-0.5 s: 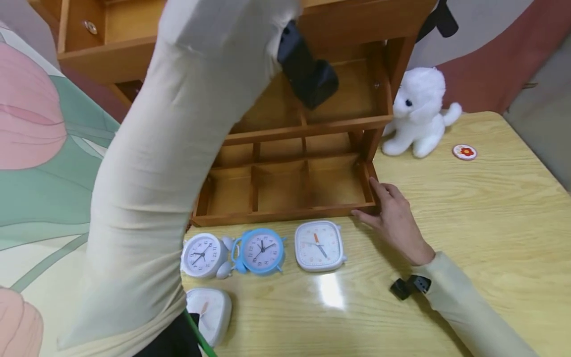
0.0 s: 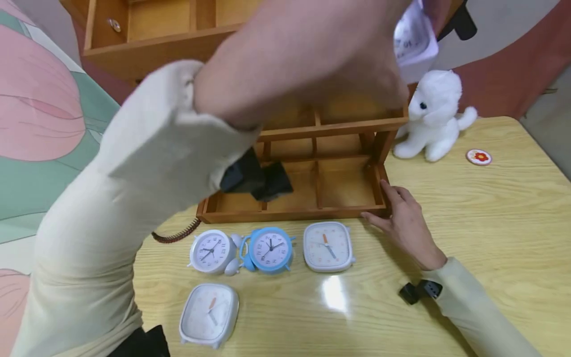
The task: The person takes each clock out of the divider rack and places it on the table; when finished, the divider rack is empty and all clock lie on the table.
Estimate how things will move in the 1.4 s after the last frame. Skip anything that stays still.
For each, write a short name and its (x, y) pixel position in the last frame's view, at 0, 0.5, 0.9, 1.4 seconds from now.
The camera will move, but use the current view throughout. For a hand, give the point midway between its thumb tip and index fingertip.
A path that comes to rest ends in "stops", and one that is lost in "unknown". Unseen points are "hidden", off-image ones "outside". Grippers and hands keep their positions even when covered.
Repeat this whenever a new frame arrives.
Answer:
lavender square alarm clock: hidden (376, 186) (327, 258) hidden

